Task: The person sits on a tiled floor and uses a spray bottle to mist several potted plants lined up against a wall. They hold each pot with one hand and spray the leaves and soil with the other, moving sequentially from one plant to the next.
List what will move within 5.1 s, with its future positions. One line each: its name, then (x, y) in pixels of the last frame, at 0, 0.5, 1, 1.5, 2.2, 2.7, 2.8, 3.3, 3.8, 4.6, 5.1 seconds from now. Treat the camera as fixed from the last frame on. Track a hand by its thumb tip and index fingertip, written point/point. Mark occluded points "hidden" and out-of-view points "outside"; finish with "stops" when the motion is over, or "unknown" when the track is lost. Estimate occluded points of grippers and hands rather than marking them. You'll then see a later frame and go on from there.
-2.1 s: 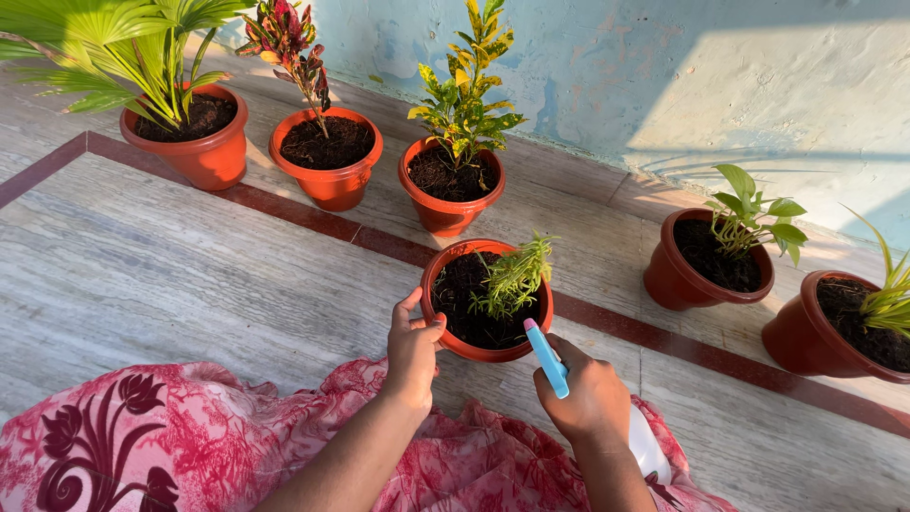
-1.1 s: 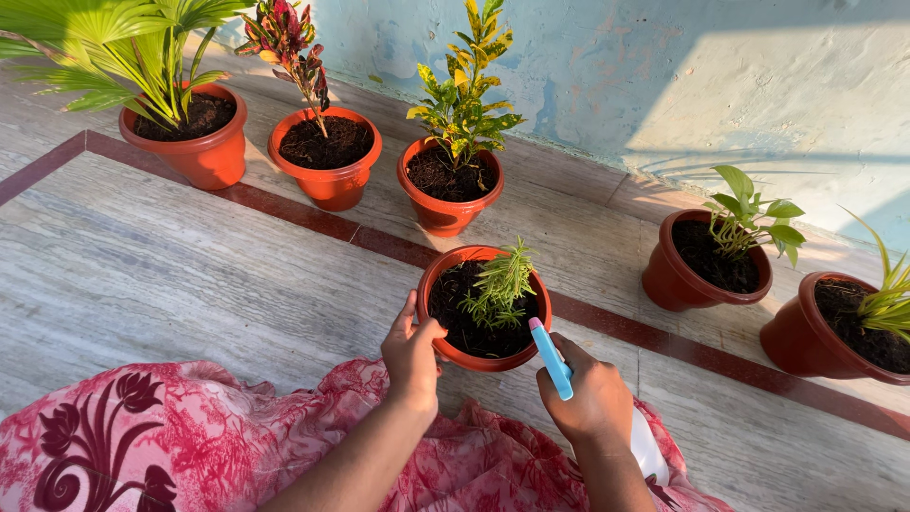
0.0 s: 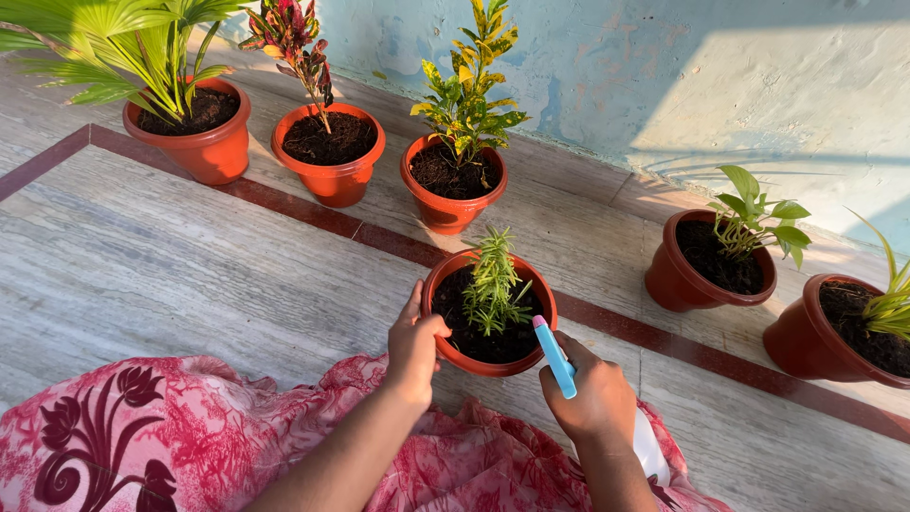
left hand: (446, 329)/(422, 283) (466, 347)/(415, 323) (459, 341)/(416, 305) (458, 341)/(415, 306) (438, 320)/(414, 278) (440, 322)/(415, 280) (440, 321)/(415, 279) (439, 321)/(414, 280) (471, 343)/(422, 323) (446, 335)/(405, 297) (427, 316)/(411, 279)
right hand: (551, 371)/(555, 333) (555, 381)/(546, 347) (546, 400)/(546, 391) (546, 399)/(545, 392) (543, 389)/(535, 357) (534, 387)/(534, 359) (535, 389)/(532, 359) (534, 389)/(530, 356) (535, 380)/(538, 350) (542, 376)/(542, 346) (546, 375)/(545, 344)

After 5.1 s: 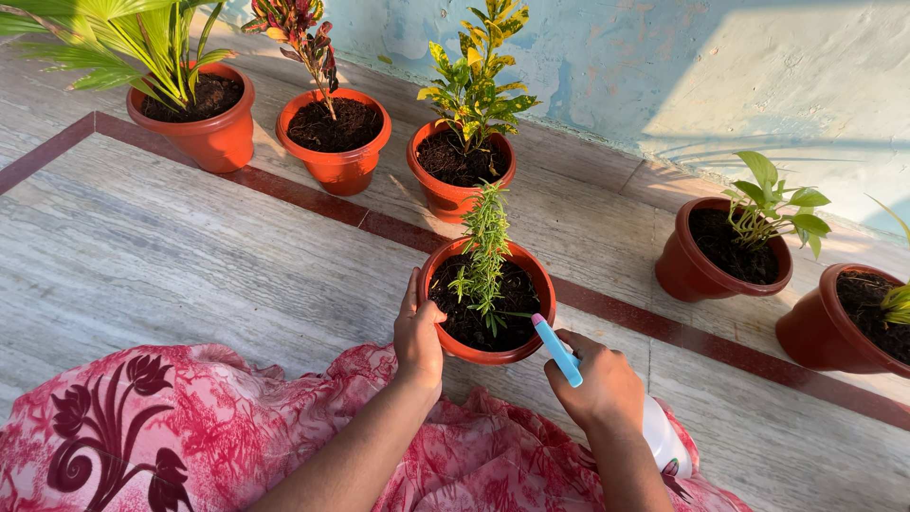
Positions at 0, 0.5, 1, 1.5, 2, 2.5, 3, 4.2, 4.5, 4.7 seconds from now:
spray bottle with blue and pink head: (604, 391) (605, 390) (606, 391) (605, 391) (605, 394) (606, 394) (606, 393) (611, 395) (620, 401) (624, 396)
left hand: (435, 305)/(418, 268) (467, 324)/(426, 309) (440, 305)/(424, 275) (483, 338)/(422, 315) (441, 314)/(436, 266) (472, 347)/(420, 311) (460, 331)/(408, 309) (470, 331)/(426, 314) (456, 325)/(426, 310) (459, 325)/(433, 304)
right hand: (556, 365)/(555, 335) (557, 362)/(557, 333) (557, 364)/(555, 334) (556, 364)/(556, 334) (555, 369)/(555, 337) (556, 367)/(554, 337) (556, 366)/(555, 336) (563, 368)/(561, 335) (569, 377)/(568, 342) (584, 368)/(587, 331)

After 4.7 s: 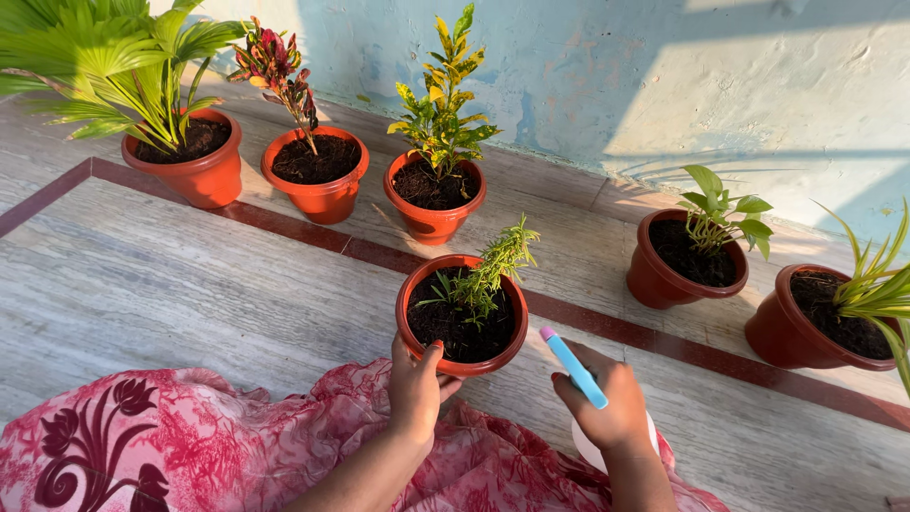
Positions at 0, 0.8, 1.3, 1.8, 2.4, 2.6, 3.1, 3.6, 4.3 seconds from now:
red pot with narrow-leaved green plant: (462, 313) (496, 305) (522, 289) (538, 280) (549, 260) (552, 253) (559, 237) (562, 221) (563, 209)
spray bottle with blue and pink head: (594, 405) (602, 392) (597, 380) (597, 377) (594, 373) (592, 370) (593, 366) (593, 360) (590, 359)
left hand: (438, 345)/(414, 326) (461, 335)/(441, 312) (490, 318)/(469, 294) (506, 307)/(484, 285) (519, 285)/(494, 264) (523, 282)/(497, 260) (536, 268)/(508, 246) (543, 256)/(508, 235) (545, 241)/(513, 220)
right hand: (556, 381)/(557, 345) (596, 363)/(588, 323) (600, 359)/(595, 321) (599, 357)/(592, 355) (594, 356)/(586, 347) (594, 354)/(584, 332) (591, 354)/(584, 330) (590, 350)/(582, 331) (584, 349)/(583, 310)

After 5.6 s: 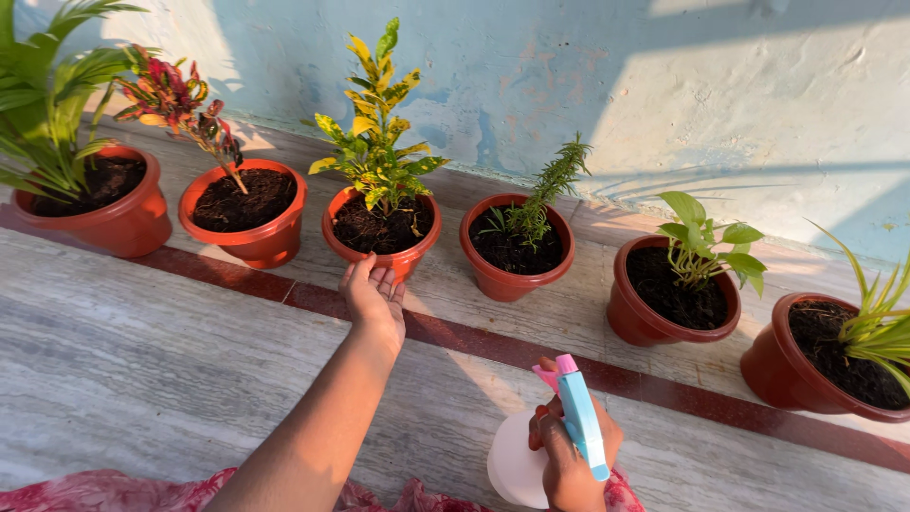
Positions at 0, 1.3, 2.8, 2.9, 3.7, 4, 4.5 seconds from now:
red pot with yellow-green croton: (381, 223) (367, 286) (358, 380) (355, 381) (349, 381) (362, 378) (367, 378)
spray bottle with blue and pink head: (552, 437) (557, 443) outside outside (485, 478) (496, 488) (503, 489)
left hand: (371, 254)/(358, 255) (361, 332)/(364, 334) (271, 369)/(252, 346) (260, 349)/(256, 333) (329, 355)/(313, 328) (354, 415)/(315, 331) (372, 446)/(329, 344)
right hand: (549, 428)/(544, 393) (559, 421)/(553, 368) (443, 506)/(436, 445) (439, 494)/(444, 460) (422, 447)/(439, 434) (431, 458)/(441, 436) (437, 462)/(448, 443)

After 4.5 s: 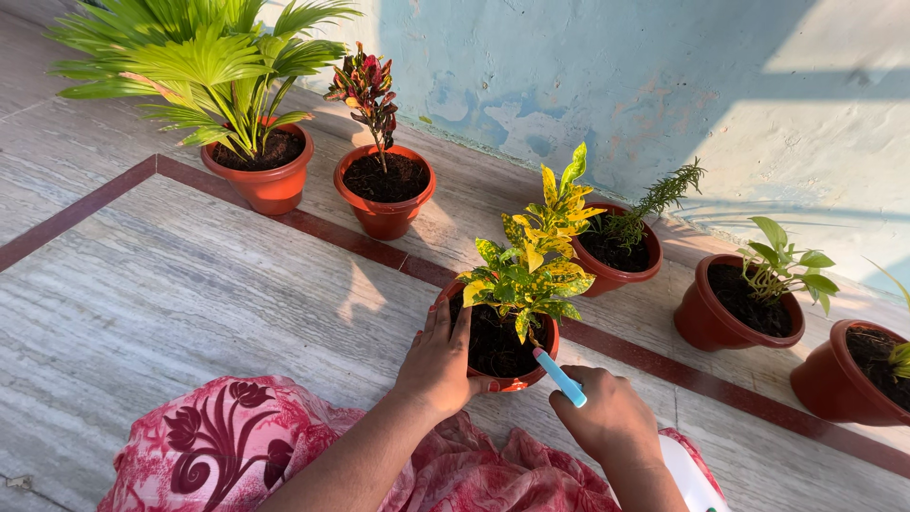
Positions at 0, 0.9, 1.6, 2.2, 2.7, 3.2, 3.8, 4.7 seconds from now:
red pot with yellow-green croton: (499, 330) (496, 330) (496, 329) (489, 325) (489, 320) (484, 319) stops
spray bottle with blue and pink head: (616, 428) (603, 434) (592, 434) stops
left hand: (495, 387)/(463, 300) (485, 398)/(447, 298) (491, 382)/(425, 294) (469, 364)/(417, 297) (435, 341)/(425, 290) (458, 351)/(414, 307) (430, 332)/(422, 285) (435, 340)/(420, 276)
right hand: (562, 401)/(561, 391) (547, 412)/(547, 388) (534, 412)/(540, 384) (539, 407)/(544, 387) (542, 405)/(544, 376) stops

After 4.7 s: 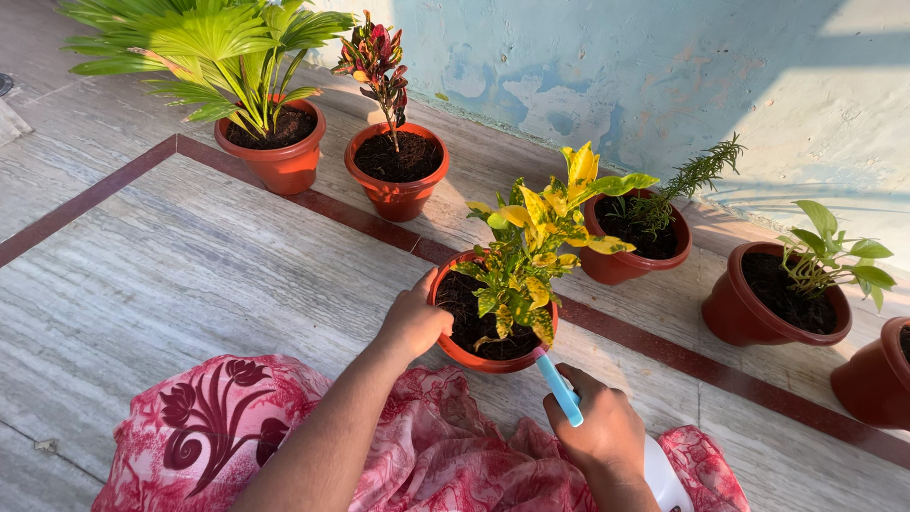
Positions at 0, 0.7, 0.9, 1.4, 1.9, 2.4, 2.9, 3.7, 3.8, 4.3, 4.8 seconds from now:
red pot with yellow-green croton: (495, 306) (489, 310) (491, 310) (496, 311) (501, 307) (504, 313) (511, 318) (504, 319) (503, 319) (504, 318) (510, 313)
left hand: (447, 328)/(433, 261) (462, 344)/(414, 299) (458, 351)/(430, 293) (454, 326)/(427, 274) (489, 352)/(440, 326) (461, 340)/(427, 293) (458, 323)/(438, 285) (448, 338)/(441, 323) (440, 317)/(440, 297) (456, 333)/(431, 337) (472, 321)/(436, 301)

